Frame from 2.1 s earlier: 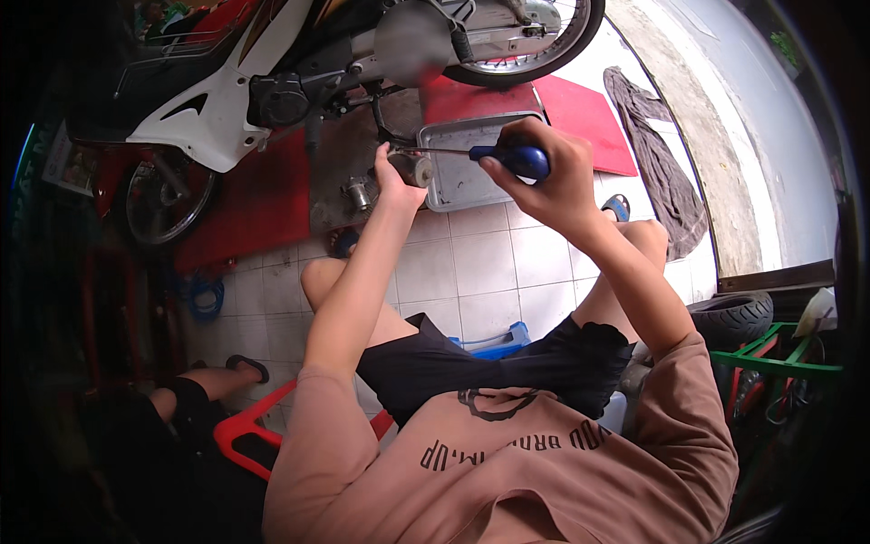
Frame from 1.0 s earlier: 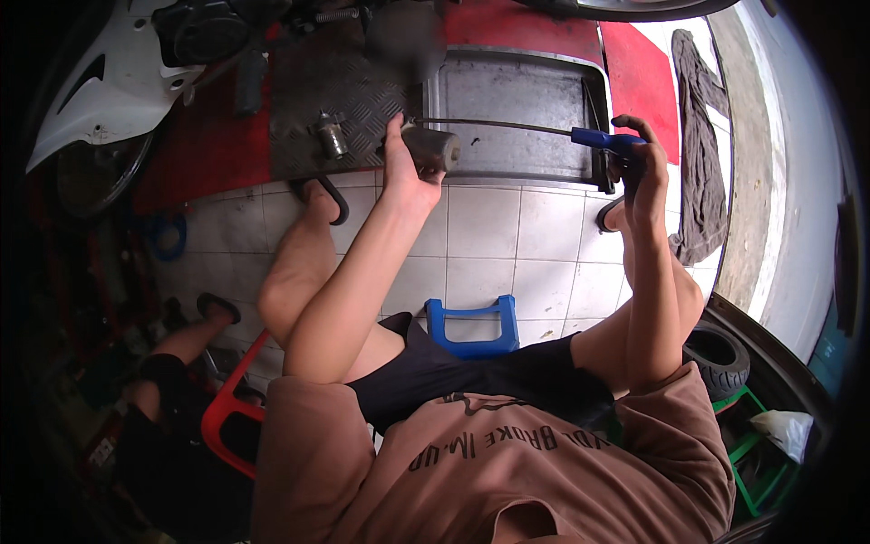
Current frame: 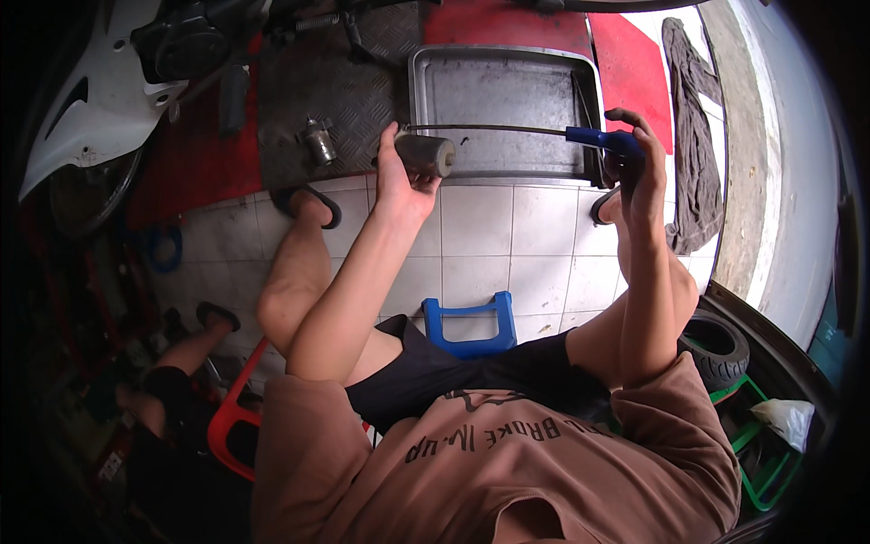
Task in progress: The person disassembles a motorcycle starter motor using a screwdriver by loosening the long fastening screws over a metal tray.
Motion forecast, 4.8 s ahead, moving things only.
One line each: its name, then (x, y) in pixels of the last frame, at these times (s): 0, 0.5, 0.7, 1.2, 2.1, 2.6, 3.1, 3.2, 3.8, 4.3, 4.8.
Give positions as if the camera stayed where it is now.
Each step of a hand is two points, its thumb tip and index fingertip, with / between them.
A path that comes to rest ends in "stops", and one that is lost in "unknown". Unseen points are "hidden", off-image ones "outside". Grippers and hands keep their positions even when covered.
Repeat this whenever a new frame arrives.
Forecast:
long screwdriver with blue handle: (545, 131) (543, 140) (529, 157) (528, 165) (544, 172) (552, 172) stops
left hand: (390, 122)/(412, 138) (387, 125)/(408, 141) (375, 118)/(397, 133) (379, 113)/(398, 128) (401, 117)/(416, 133) (410, 120)/(422, 137) stops
right hand: (635, 131)/(611, 116) (629, 139)/(600, 115) (600, 147)/(584, 169) (567, 176)/(571, 183) (583, 177)/(589, 189) (587, 177)/(588, 185) (586, 181)/(587, 174) (587, 187)/(587, 179) (592, 185)/(594, 182) (587, 187)/(589, 174) (590, 191)/(590, 176)

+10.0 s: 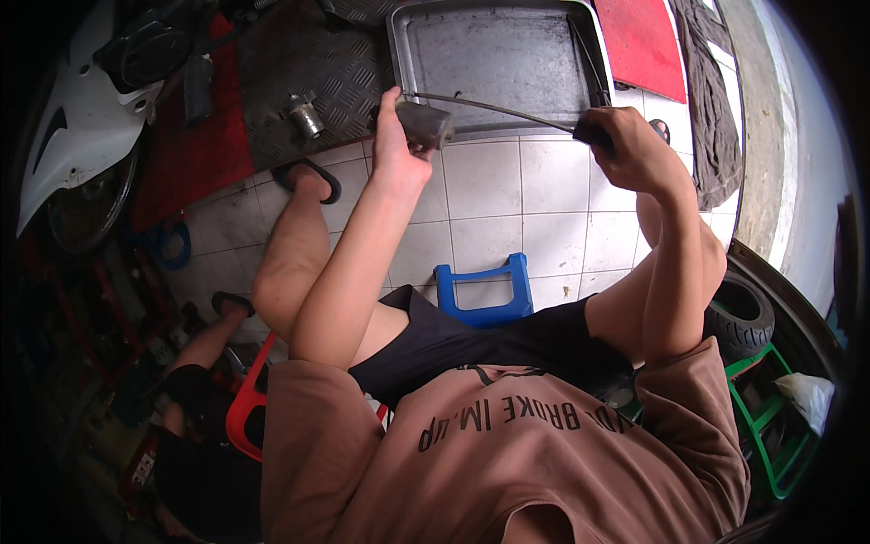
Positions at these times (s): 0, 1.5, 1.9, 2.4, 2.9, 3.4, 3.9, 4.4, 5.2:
long screwdriver with blue handle: (555, 125) (571, 97) (570, 95) (555, 101) (558, 99) (565, 104) (581, 49) (573, 56) (556, 69)
grey cylindrical starter motor housing: (426, 125) (447, 97) (444, 95) (440, 100) (440, 99) (436, 95) (484, 114) (501, 120) (511, 124)
starter motor end cap with brush holder: (374, 120) (408, 88) (405, 84) (401, 88) (401, 81) (396, 74) (470, 82) (495, 88) (517, 95)
left hand: (395, 85)/(412, 104) (421, 72)/(414, 86) (413, 74)/(407, 89) (412, 71)/(406, 84) (414, 67)/(409, 79) (419, 67)/(410, 71) (496, 94)/(460, 79) (525, 109)/(487, 80) (538, 117)/(499, 86)
right hand: (589, 144)/(593, 121) (604, 109)/(606, 113) (603, 107)/(597, 101) (592, 114)/(582, 98) (589, 111)/(598, 111) (599, 115)/(607, 120) (570, 80)/(562, 81) (550, 85)/(546, 84) (552, 98)/(550, 106)

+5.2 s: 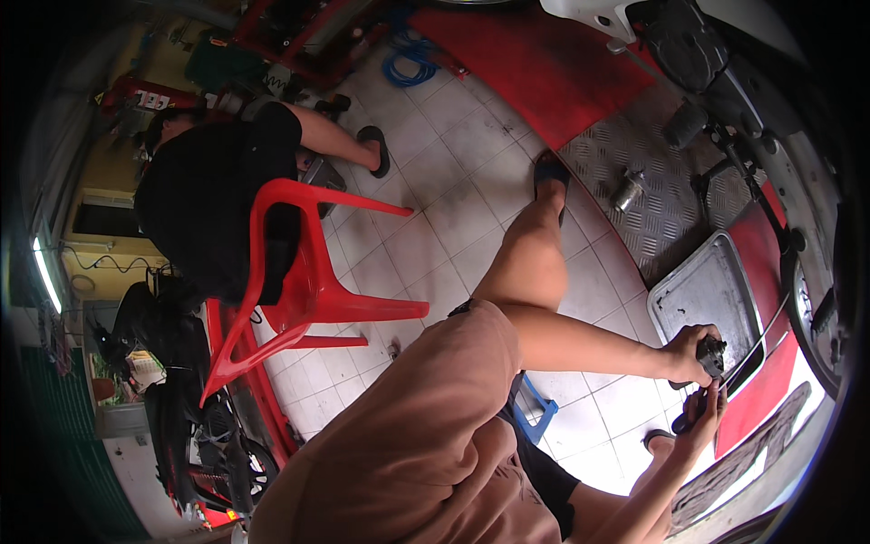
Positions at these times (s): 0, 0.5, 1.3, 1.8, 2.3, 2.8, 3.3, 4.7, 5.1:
long screwdriver with blue handle: (735, 371) (729, 338) (661, 226) (519, 96) (582, 109) (732, 391) (688, 371) (726, 375) (716, 365)
grey cylindrical starter motor housing: (695, 364) (692, 344) (625, 385) (634, 342) (628, 331) (620, 308) (630, 296) (686, 353) (677, 369)
starter motor end cap with brush holder: (712, 358) (702, 350) hidden hidden hidden hidden (646, 310) (704, 366) (696, 379)
left hand: (707, 379)/(714, 343) (694, 373)/(701, 330) (606, 387)/(628, 372) (643, 374)/(654, 345) (646, 351)/(650, 331) (631, 326)/(632, 291) (624, 315)/(637, 288) (675, 377)/(715, 351) (664, 388)/(711, 364)
right hand: (718, 379)/(711, 380) (706, 344)/(703, 348) (661, 246)/(665, 236) (527, 106)/(526, 102) (592, 119)/(594, 116) (716, 414)/(720, 402) (681, 394)/(678, 386) (696, 388)/(709, 371) (676, 388)/(686, 381)

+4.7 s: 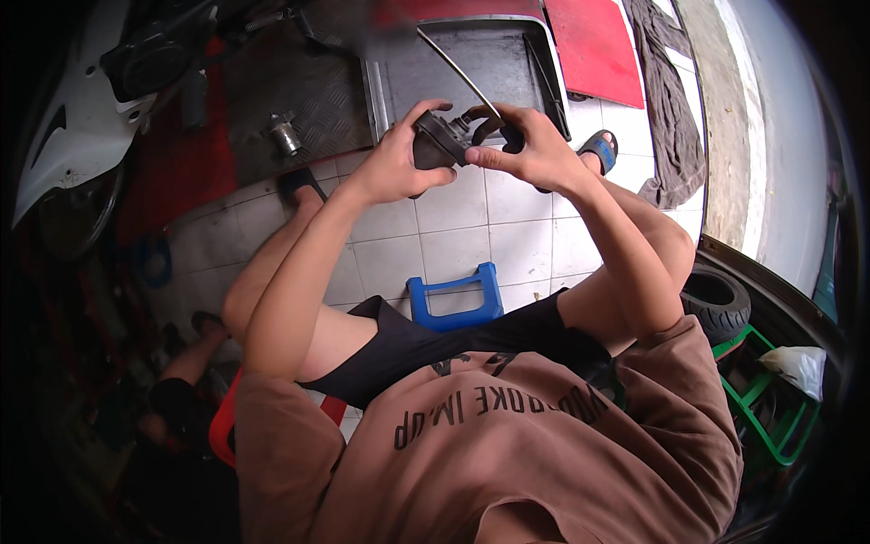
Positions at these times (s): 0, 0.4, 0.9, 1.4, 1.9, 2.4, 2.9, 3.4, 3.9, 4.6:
long screwdriver with blue handle: (485, 102) (471, 110) (493, 119) (588, 78) (515, 85) (505, 88) (471, 105) (478, 110) (568, 96) (688, 64)
grey cylindrical starter motor housing: (428, 151) (443, 168) (451, 187) (408, 179) (419, 164) (419, 153) (451, 174) (455, 184) (450, 184) (411, 91)
starter motor end cap with brush holder: (447, 136) (463, 149) (479, 162) (564, 95) (505, 100) (504, 109) stops
starter motor armature: hidden hidden hidden (433, 160) (435, 146) (434, 134) (476, 152) (481, 160) (500, 167) (631, 57)
left hand: (450, 175)/(451, 107) (458, 192)/(467, 116) (463, 213)/(478, 131) (422, 205)/(424, 149) (430, 184)/(416, 131) (427, 174)/(409, 114) (476, 203)/(478, 119) (475, 217)/(483, 115) (458, 227)/(493, 143) (412, 106)/(399, 55)
right hand: (467, 158)/(476, 120) (462, 179)/(475, 154) (479, 189)/(493, 169) (562, 113)/(576, 110) (495, 115)/(523, 112) (499, 117)/(519, 122) (465, 170)/(484, 153) (471, 177)/(493, 172) (512, 162)/(536, 173) (654, 45)/(645, 71)

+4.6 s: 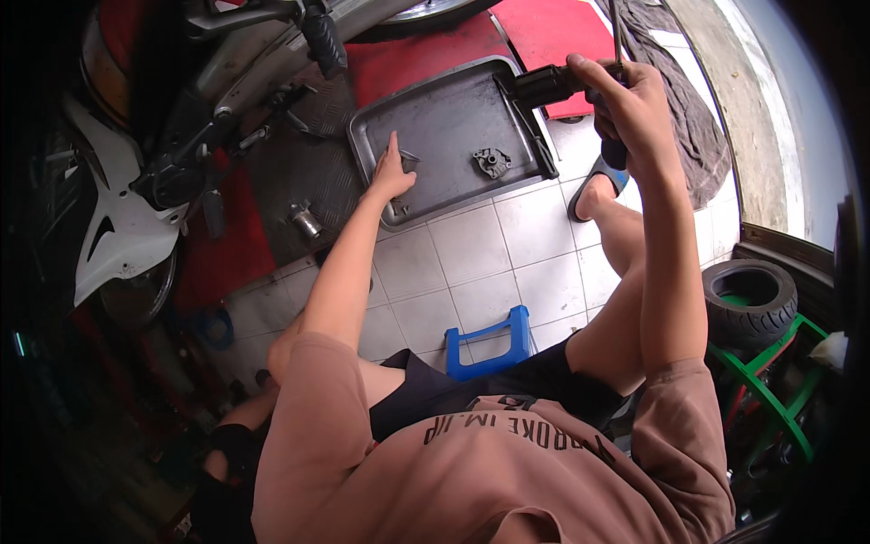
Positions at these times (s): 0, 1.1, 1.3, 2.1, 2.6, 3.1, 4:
long screwdriver with blue handle: (618, 57) (550, 78) (576, 91) (557, 109) (528, 116) (414, 174) (431, 150)
grey cylindrical starter motor housing: (405, 163) (382, 131) stops
starter motor end cap with brush holder: (491, 163) (491, 163) (491, 163) (493, 156) (393, 156) (272, 193) (261, 201)
starter motor armature: (544, 86) (486, 118) (454, 113) (455, 98) stops
left hand: (411, 175)/(389, 130) (499, 130)/(483, 115) (462, 122)/(449, 108) (503, 169)/(491, 138) (368, 141)/(399, 135) (243, 178)/(286, 156) (238, 168)/(272, 163)
right hand: (568, 58)/(579, 88) (544, 130)/(569, 120) (576, 143)/(599, 125) (602, 141)/(589, 127) (566, 138)/(545, 117) (468, 192)/(430, 165) (462, 170)/(469, 160)

